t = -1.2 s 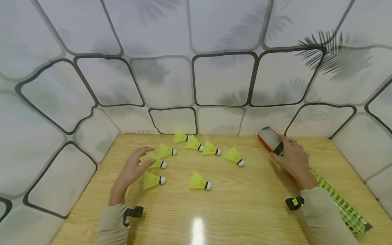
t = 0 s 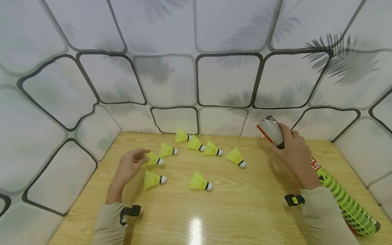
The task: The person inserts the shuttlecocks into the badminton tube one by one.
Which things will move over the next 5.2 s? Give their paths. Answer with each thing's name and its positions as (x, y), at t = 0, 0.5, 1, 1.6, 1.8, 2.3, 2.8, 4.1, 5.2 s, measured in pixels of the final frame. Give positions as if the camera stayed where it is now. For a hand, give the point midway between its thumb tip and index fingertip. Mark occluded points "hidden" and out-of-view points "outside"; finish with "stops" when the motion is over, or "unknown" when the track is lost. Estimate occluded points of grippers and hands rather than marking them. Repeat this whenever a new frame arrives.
badminton tube: (314, 167) (312, 149) (316, 139) (315, 145) (306, 148) (294, 155) (289, 160) (286, 168) (284, 168)
yellow shuttlecock: (154, 159) (154, 156) (153, 148) (166, 135) (174, 131) (188, 126) (196, 129) (225, 139) (230, 138)
left hand: (149, 155) (148, 151) (146, 145) (157, 135) (164, 132) (176, 128) (185, 132) (217, 144) (227, 150)
right hand: (276, 134) (288, 121) (308, 126) (301, 132) (294, 136) (275, 143) (267, 146) (251, 153) (247, 157)

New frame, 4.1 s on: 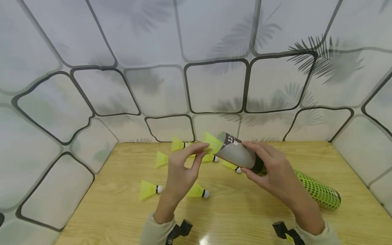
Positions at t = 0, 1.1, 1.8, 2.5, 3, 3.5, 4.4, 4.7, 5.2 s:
badminton tube: (277, 169) (275, 170) (279, 167) (294, 158) (302, 157) (304, 157) (300, 159) (299, 160) (295, 165)
yellow shuttlecock: (214, 143) (219, 141) (225, 139) (253, 125) (260, 123) (262, 123) (257, 125) (253, 127) (245, 132)
yellow shuttlecock: (232, 166) (232, 166) (232, 166) (232, 166) (232, 166) (235, 166) (228, 154) (224, 148) (216, 137)
left hand: (207, 149) (217, 154) (219, 153) (231, 156) (234, 157) (233, 165) (224, 152) (219, 146) (209, 137)
right hand: (242, 157) (238, 160) (247, 155) (275, 145) (282, 144) (283, 144) (279, 145) (276, 146) (268, 149)

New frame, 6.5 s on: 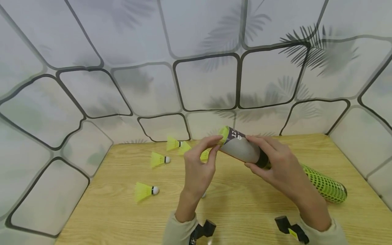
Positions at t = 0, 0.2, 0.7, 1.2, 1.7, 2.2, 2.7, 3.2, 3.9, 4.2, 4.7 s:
yellow shuttlecock: (224, 133) (224, 133) (224, 134) (227, 137) (229, 140) (232, 138) (232, 139) (232, 139) (231, 139) (230, 140) (227, 141)
yellow shuttlecock: (198, 193) (198, 193) (198, 193) (198, 193) (198, 193) (198, 193) (198, 193) (197, 195) (193, 180) (190, 169) (182, 151)
left hand: (221, 141) (223, 142) (224, 142) (225, 143) (212, 149) (196, 165) (192, 181) (193, 187) (191, 170) (190, 160) (192, 146)
right hand: (247, 152) (246, 152) (246, 153) (246, 153) (252, 151) (254, 150) (255, 150) (255, 150) (255, 151) (254, 151) (251, 152)

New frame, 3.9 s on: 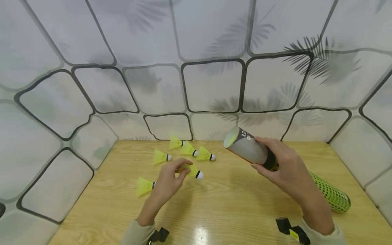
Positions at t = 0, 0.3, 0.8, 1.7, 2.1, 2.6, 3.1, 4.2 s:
badminton tube: (283, 169) (282, 169) (279, 169) (274, 170) (273, 171) (273, 172) (275, 171) (277, 172)
yellow shuttlecock: (194, 172) (194, 161) (191, 143) (196, 137) (203, 138) (208, 139) (214, 137) (216, 138)
left hand: (192, 168) (192, 159) (194, 145) (202, 142) (208, 144) (215, 148) stops
right hand: (254, 152) (254, 153) (251, 153) (243, 156) (240, 157) (239, 158) (241, 157) (243, 157)

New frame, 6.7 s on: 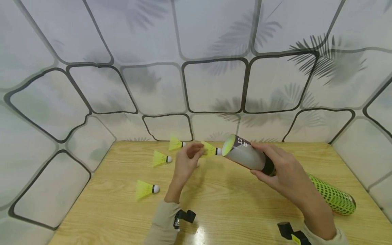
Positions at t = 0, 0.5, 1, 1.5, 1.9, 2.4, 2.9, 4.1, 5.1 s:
yellow shuttlecock: (211, 150) (208, 141) (208, 141) (215, 144) (219, 146) (223, 145) (224, 144) (227, 146) (227, 149)
left hand: (204, 148) (199, 141) (198, 142) (204, 144) (211, 146) (220, 150) (223, 152) (225, 156) (205, 149)

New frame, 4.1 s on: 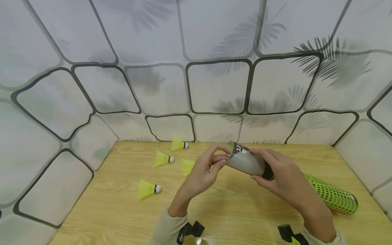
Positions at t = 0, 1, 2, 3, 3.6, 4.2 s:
yellow shuttlecock: (187, 167) (187, 167) (187, 167) (196, 165) (198, 161) (199, 153)
left hand: (227, 157) (208, 150) (188, 158) (189, 160) (189, 154) (189, 148)

